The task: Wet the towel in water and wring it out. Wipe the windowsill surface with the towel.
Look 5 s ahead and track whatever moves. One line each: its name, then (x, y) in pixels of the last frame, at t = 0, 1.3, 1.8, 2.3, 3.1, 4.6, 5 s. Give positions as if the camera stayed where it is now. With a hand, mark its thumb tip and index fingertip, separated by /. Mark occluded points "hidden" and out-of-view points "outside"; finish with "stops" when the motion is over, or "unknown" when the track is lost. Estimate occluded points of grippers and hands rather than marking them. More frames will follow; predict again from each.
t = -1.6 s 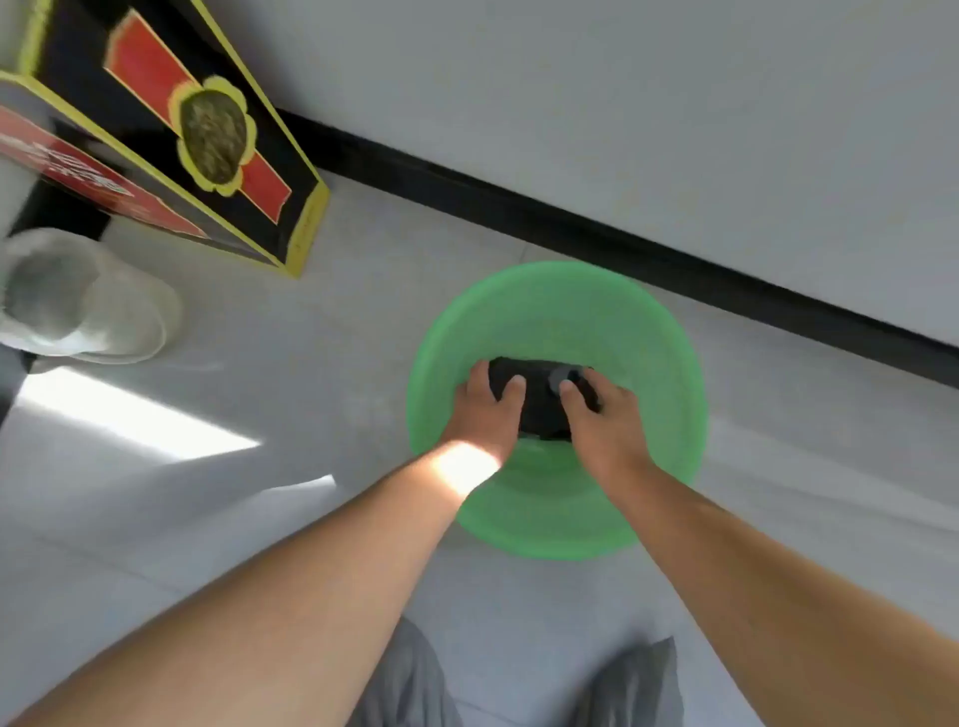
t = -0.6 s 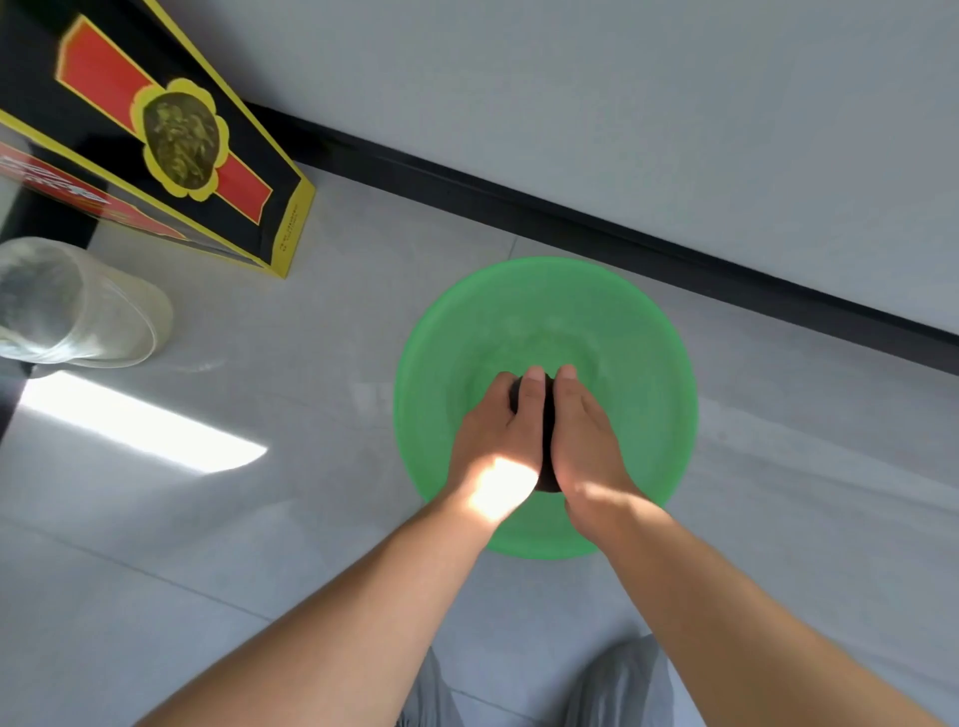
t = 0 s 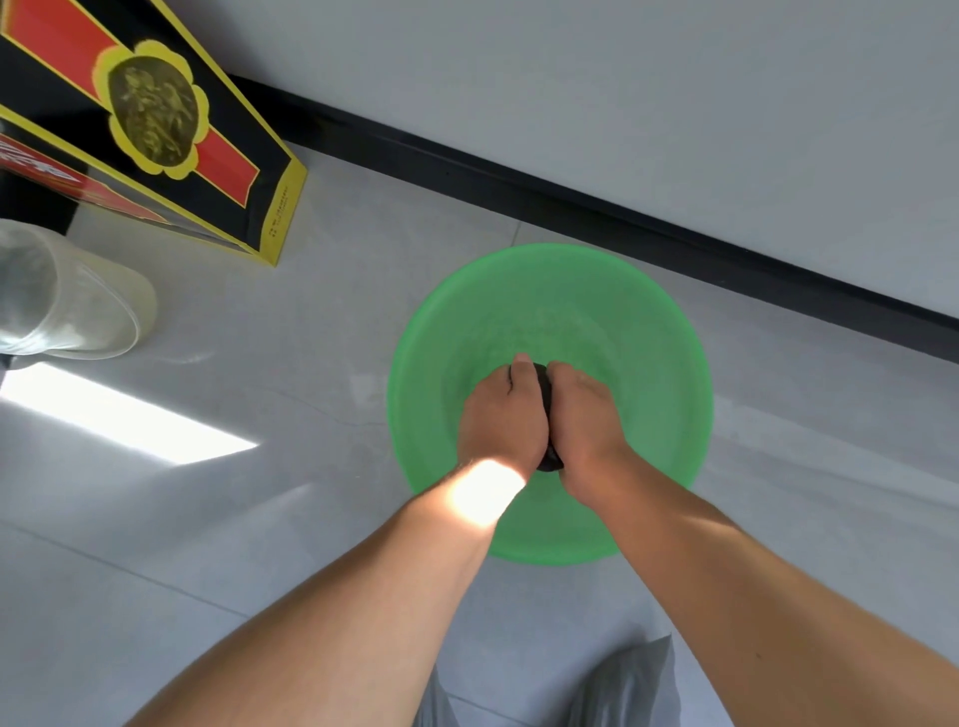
dark gray towel: (547, 415) (540, 410) (531, 378) (538, 404) (600, 378) hidden hidden
left hand: (516, 354)/(536, 389) (520, 352)/(538, 389) (549, 375)/(522, 329) (518, 357)/(527, 398) (602, 312)/(546, 314) unknown
right hand: (548, 379)/(532, 396) (536, 365)/(528, 386) (549, 356)/(529, 353) (530, 379)/(515, 396) (624, 298)/(618, 247) unknown

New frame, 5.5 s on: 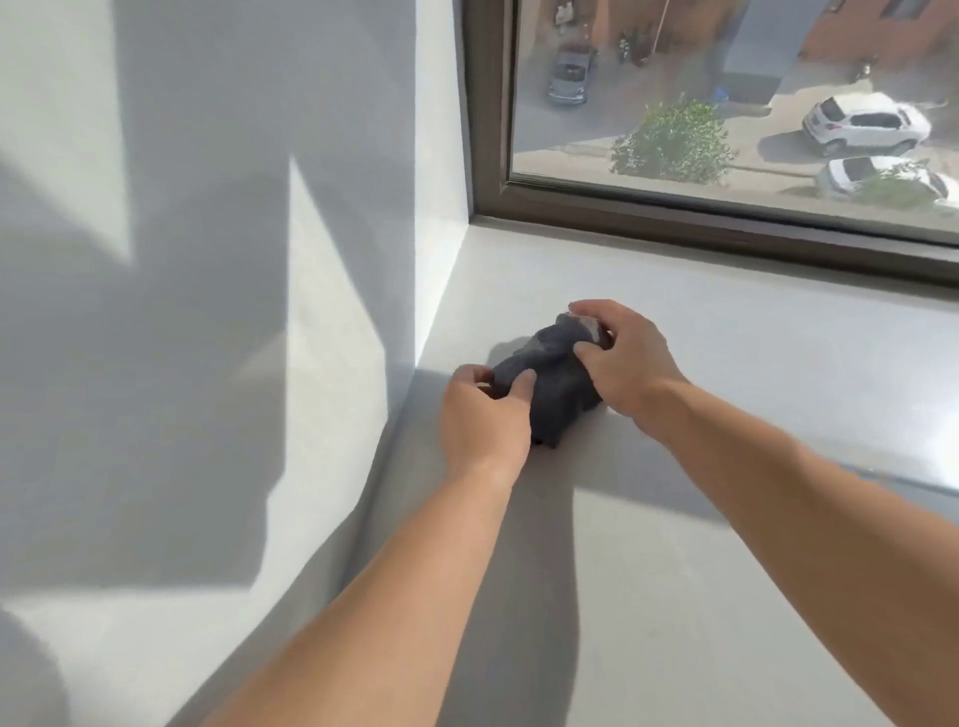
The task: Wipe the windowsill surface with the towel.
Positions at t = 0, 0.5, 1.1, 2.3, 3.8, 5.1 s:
dark gray towel: (551, 379) (542, 288) (492, 227) (546, 249) (405, 294) (398, 353)
left hand: (525, 367)/(501, 373) (499, 409)/(476, 370) (501, 401)/(478, 354) (488, 377)/(467, 341) (396, 449)/(389, 404) (321, 509)/(300, 466)
right hand: (583, 344)/(569, 304) (497, 331)/(514, 282) (459, 260)/(471, 219) (514, 275)/(524, 240) (386, 335)/(389, 292) (366, 398)/(384, 347)

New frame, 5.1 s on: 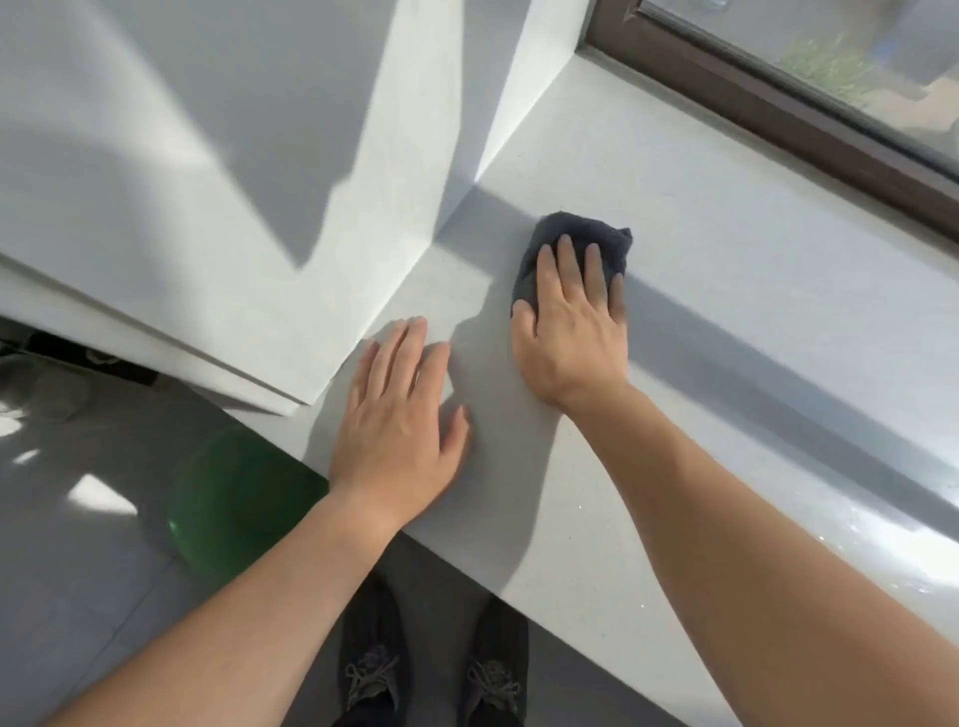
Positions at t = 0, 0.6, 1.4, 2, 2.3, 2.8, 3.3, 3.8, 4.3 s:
dark gray towel: (572, 262) (441, 252) (405, 275) (433, 270) (307, 424) (349, 452) (383, 499) (474, 447) (610, 313)
left hand: (457, 405)/(436, 351) (413, 370)/(403, 349) (535, 485)/(477, 439) (568, 522)/(501, 478) (588, 539)/(518, 493) (611, 571)/(538, 523) (643, 602)/(571, 554) (672, 594)/(592, 542) (610, 510)/(560, 459)
right hand: (526, 301)/(551, 249) (437, 304)/(424, 251) (435, 310)/(385, 271) (448, 313)/(400, 267) (347, 466)/(277, 427) (393, 493)/(314, 452) (437, 537)/(345, 497) (521, 495)/(433, 450) (611, 374)/(566, 308)

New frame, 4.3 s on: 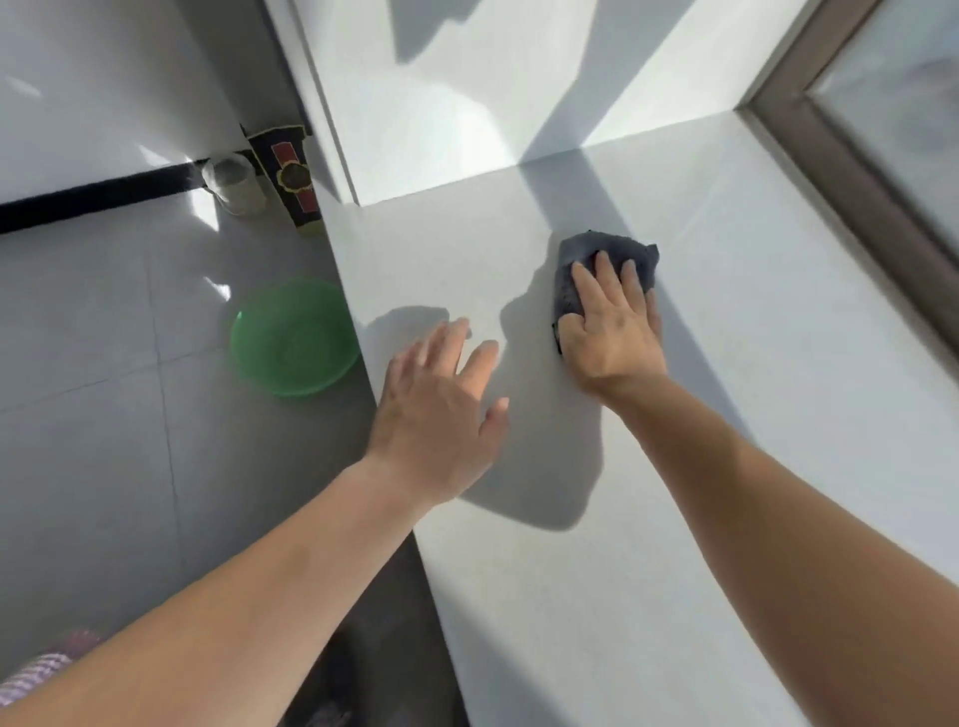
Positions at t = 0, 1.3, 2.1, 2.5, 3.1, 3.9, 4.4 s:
dark gray towel: (604, 277) (827, 323) (892, 447) (864, 455) (750, 355) (718, 379) (627, 346)
left hand: (496, 397)/(489, 343) (685, 379)/(702, 334) (672, 357)/(696, 324) (624, 347)/(658, 311) (621, 321)/(641, 294) (540, 280)/(575, 259) (522, 293)/(558, 270)
right hand: (573, 317)/(577, 264) (778, 321)/(804, 300) (831, 425)/(879, 416) (811, 439)/(862, 434) (702, 349)/(747, 332) (656, 355)/(707, 349) (570, 342)/(619, 330)

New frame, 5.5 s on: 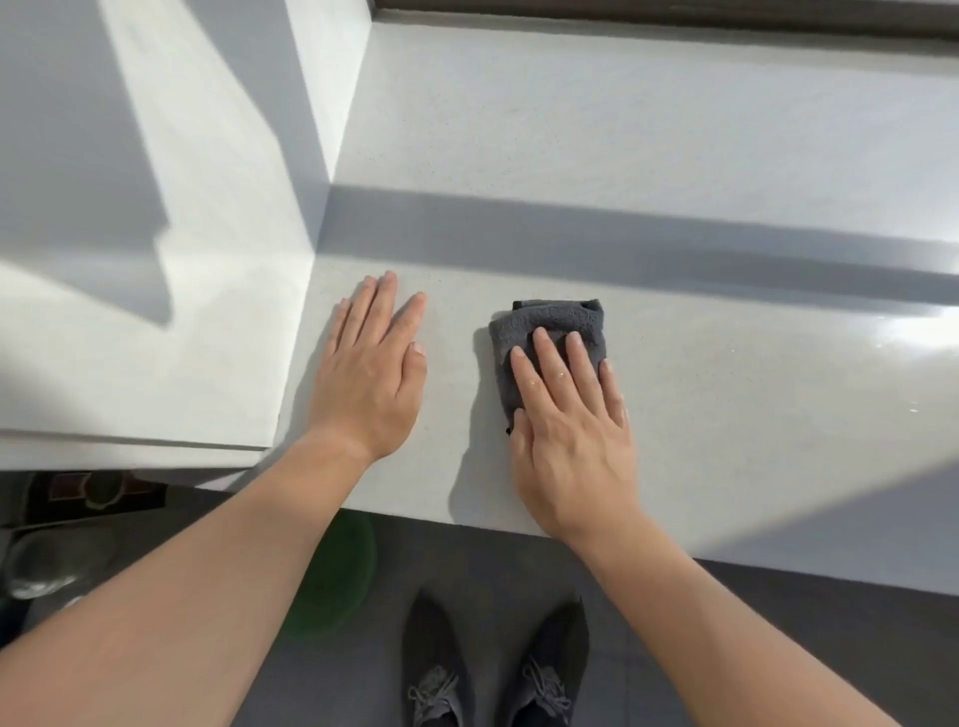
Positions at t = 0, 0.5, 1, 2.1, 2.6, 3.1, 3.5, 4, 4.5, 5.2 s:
dark gray towel: (548, 352) (582, 397) (671, 449) (652, 250) (675, 226) (767, 155) (732, 134) (757, 92) (889, 105) (767, 111)
left hand: (411, 340)/(414, 290) (407, 338)/(400, 281) (444, 383)/(438, 329) (551, 332)/(530, 269) (589, 346)/(558, 292) (604, 240)/(584, 183) (628, 262)/(604, 205) (645, 267)/(619, 209) (665, 266)/(637, 207) (708, 245)/(675, 202)
right hand: (531, 417)/(530, 356) (539, 452)/(558, 386) (624, 496)/(647, 432) (629, 305)/(620, 251) (667, 269)/(651, 218) (736, 186)/(736, 144) (714, 165)/(706, 127) (736, 121)/(730, 84) (855, 127)/(858, 93) (746, 156)/(726, 119)

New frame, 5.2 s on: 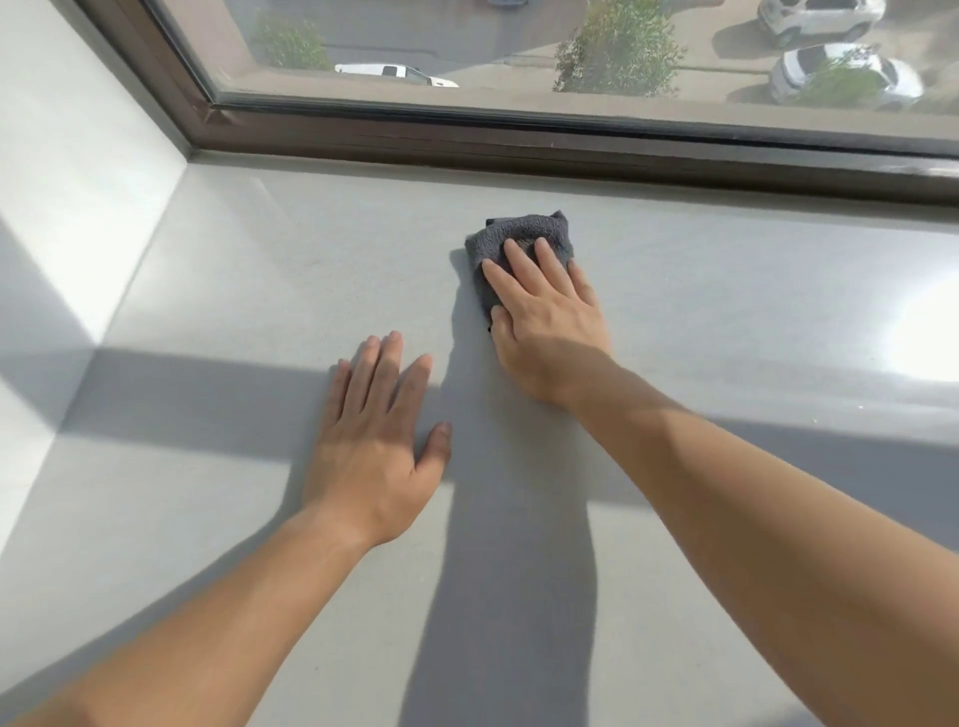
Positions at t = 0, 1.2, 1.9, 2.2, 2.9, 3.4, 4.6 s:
dark gray towel: (520, 261) (561, 451) (667, 532) (585, 628) outside outside (705, 411)
left hand: (440, 421)/(420, 361) (459, 457)/(438, 384) (419, 618)/(422, 521) (404, 684)/(414, 576) (420, 696)/(416, 581) (524, 705)/(502, 589) (575, 561)/(527, 470)
right hand: (497, 310)/(485, 265) (540, 521)/(533, 449) (623, 591)/(633, 514) (579, 723)/(560, 626) outside outside (669, 461)/(663, 395)

